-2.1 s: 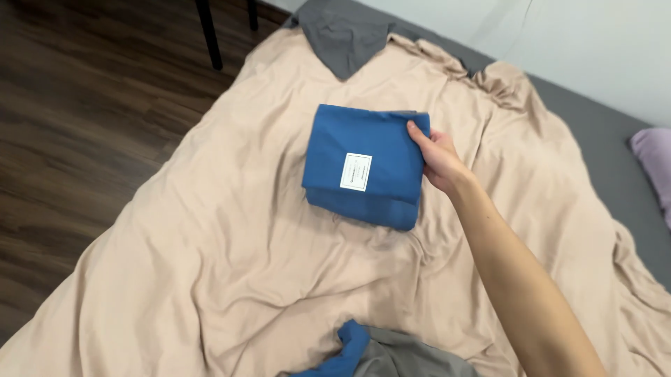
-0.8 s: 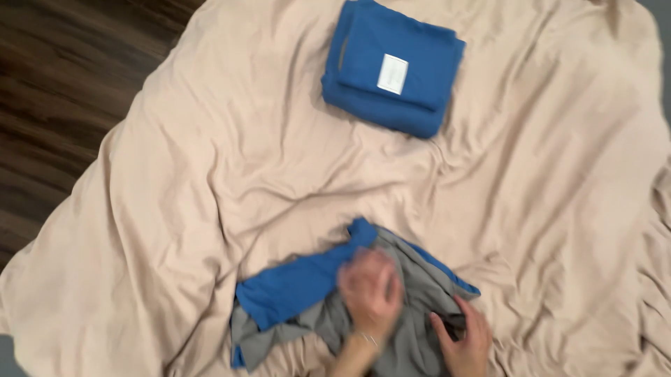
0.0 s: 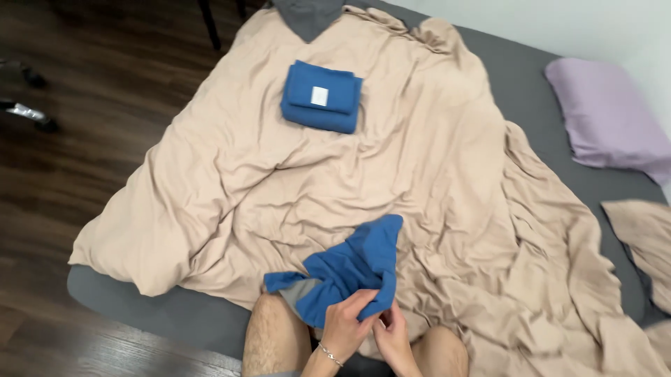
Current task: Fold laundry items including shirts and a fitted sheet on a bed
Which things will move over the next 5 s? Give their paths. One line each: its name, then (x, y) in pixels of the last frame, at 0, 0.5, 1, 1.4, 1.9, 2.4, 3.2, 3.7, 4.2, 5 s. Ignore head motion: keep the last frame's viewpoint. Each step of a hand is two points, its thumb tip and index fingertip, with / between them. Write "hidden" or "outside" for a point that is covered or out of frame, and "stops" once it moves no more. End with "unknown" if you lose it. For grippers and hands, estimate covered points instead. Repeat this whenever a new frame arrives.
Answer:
blue and gray pillowcase: (346, 274) (358, 334) (347, 288) (397, 327) (389, 332) (370, 324) (384, 294) (392, 268) (376, 198) (454, 200)
left hand: (376, 307)/(382, 294) (340, 371)/(339, 348) (281, 209)/(276, 199) (429, 325)/(426, 297) (400, 325)/(400, 327) (347, 273)/(367, 267) (328, 156)/(328, 176) (276, 119)/(307, 77) outside outside
right hand: (374, 316)/(377, 292) (379, 318)/(386, 304) (458, 333)/(463, 335) (465, 322)/(476, 334) (438, 337)/(453, 337) (411, 354)/(412, 345) (479, 313)/(475, 299) (519, 295)/(522, 281) (646, 281)/(667, 274) outside

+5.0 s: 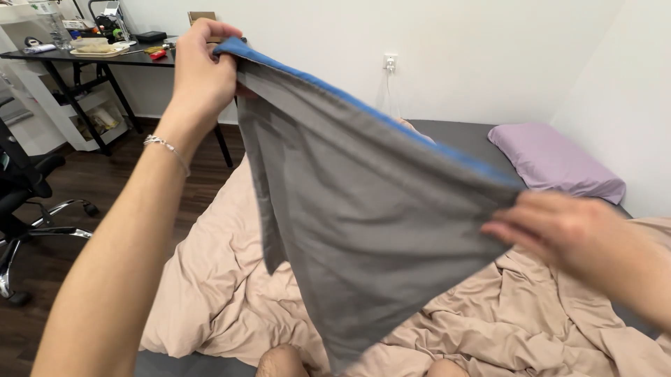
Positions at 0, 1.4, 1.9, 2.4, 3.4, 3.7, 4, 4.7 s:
blue and gray pillowcase: (362, 199) (428, 215) (398, 228) (392, 224) (368, 217) (365, 219) (363, 240) (368, 304)
left hand: (224, 55)/(242, 35) (267, 154)/(220, 165) (239, 136)/(230, 135) (233, 144)/(210, 125) (313, 144)/(309, 138) (311, 147)/(303, 159) (307, 185)/(306, 180) (300, 329)/(294, 327)
right hand: (492, 242)/(494, 226) (645, 102)/(660, 112) (618, 129)/(627, 121) (631, 126)/(622, 132) (448, 148)/(449, 139) (449, 151)/(451, 149) (445, 188)/(446, 186) (452, 343)/(453, 347)

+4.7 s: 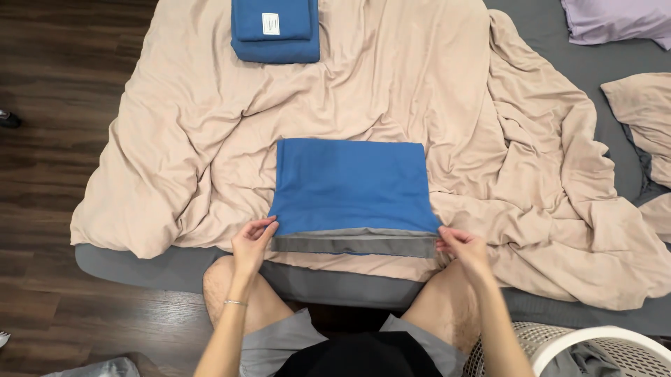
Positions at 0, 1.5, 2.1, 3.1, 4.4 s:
blue and gray pillowcase: (353, 194) (351, 196) (351, 191) (358, 163) (453, 239)
left hand: (278, 224)/(271, 222) (277, 236)/(282, 241) (254, 207)/(243, 186) (171, 135)/(183, 127) (407, 186)/(417, 147)
right hand: (440, 229)/(440, 230) (424, 241)/(422, 249) (453, 222)/(464, 205) (579, 137)/(559, 154) (402, 170)/(397, 165)

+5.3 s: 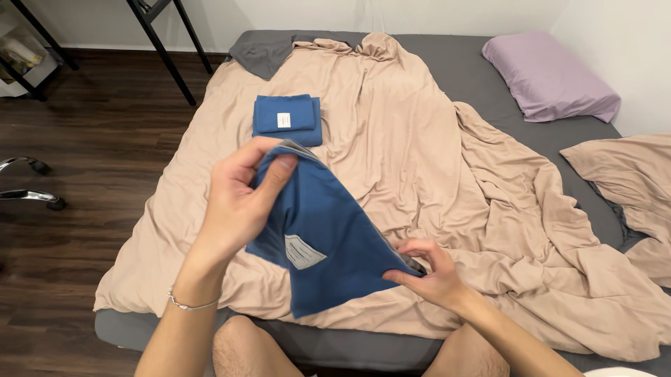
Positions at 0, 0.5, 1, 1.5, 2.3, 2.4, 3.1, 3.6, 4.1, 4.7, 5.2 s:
blue and gray pillowcase: (325, 236) (306, 228) (323, 208) (359, 162) (358, 280) (357, 279) (358, 252) (356, 252) (354, 246) stops
left hand: (292, 156)/(302, 151) (256, 142)/(265, 143) (249, 124)/(254, 124) (283, 142)/(285, 134) (294, 352)/(301, 352) (293, 352)/(308, 338) (303, 222)/(302, 228) (307, 245)/(306, 252) (309, 268)/(301, 272) (303, 272)/(299, 276) (313, 276)/(303, 275)
right hand: (388, 274)/(404, 249) (396, 271)/(401, 273) (428, 178)/(431, 183) (445, 158)/(444, 152) (429, 355)/(419, 341) (430, 354)/(427, 349) (406, 219)/(410, 218) (400, 234)/(405, 237) (407, 260)/(414, 259) (405, 264)/(412, 257) (413, 259)/(417, 256)

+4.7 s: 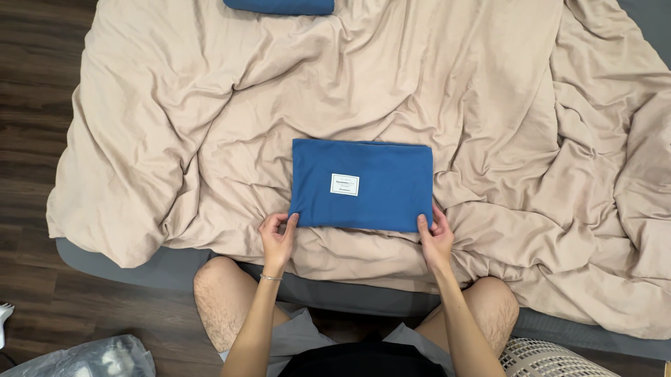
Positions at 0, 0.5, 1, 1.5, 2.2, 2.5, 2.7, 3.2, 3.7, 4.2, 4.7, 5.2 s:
blue and gray pillowcase: (362, 185) (362, 185) (360, 182) (360, 182) (360, 182) (360, 182) (360, 182) (365, 186) (362, 170) (370, 119) (346, 258) (345, 245)
left hand: (296, 215)/(291, 218) (308, 227)/(295, 224) (278, 219)/(276, 212) (330, 168)/(321, 146) (340, 180)/(329, 158) (304, 182)/(280, 172) (313, 203)/(290, 204) (315, 205)/(309, 205) (315, 190)/(307, 183) (296, 134)/(290, 111) (292, 314)/(319, 310) (311, 284)/(311, 272)
right hand: (423, 216)/(433, 204) (435, 210)/(440, 204) (447, 215)/(457, 210) (372, 173)/(380, 152) (361, 173)/(365, 151) (403, 159)/(419, 142) (356, 165)/(363, 142) (304, 163)/(306, 141) (347, 128)/(347, 117) (446, 113)/(460, 82) (404, 306)/(390, 306) (400, 296)/(399, 292)

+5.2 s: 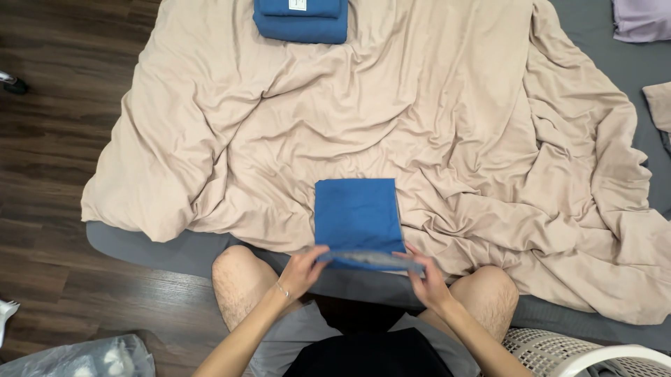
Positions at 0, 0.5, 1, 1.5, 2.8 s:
blue and gray pillowcase: (359, 224) (358, 210) (357, 209) (358, 204) (362, 206)
left hand: (326, 261)/(328, 248) (324, 183)/(323, 190) (330, 203)/(316, 198) (352, 203)/(349, 182) (331, 212)/(325, 189)
right hand: (410, 268)/(408, 265) (390, 183)/(389, 191) (386, 184)/(390, 190) (352, 206)/(356, 186) (392, 193)/(388, 188)

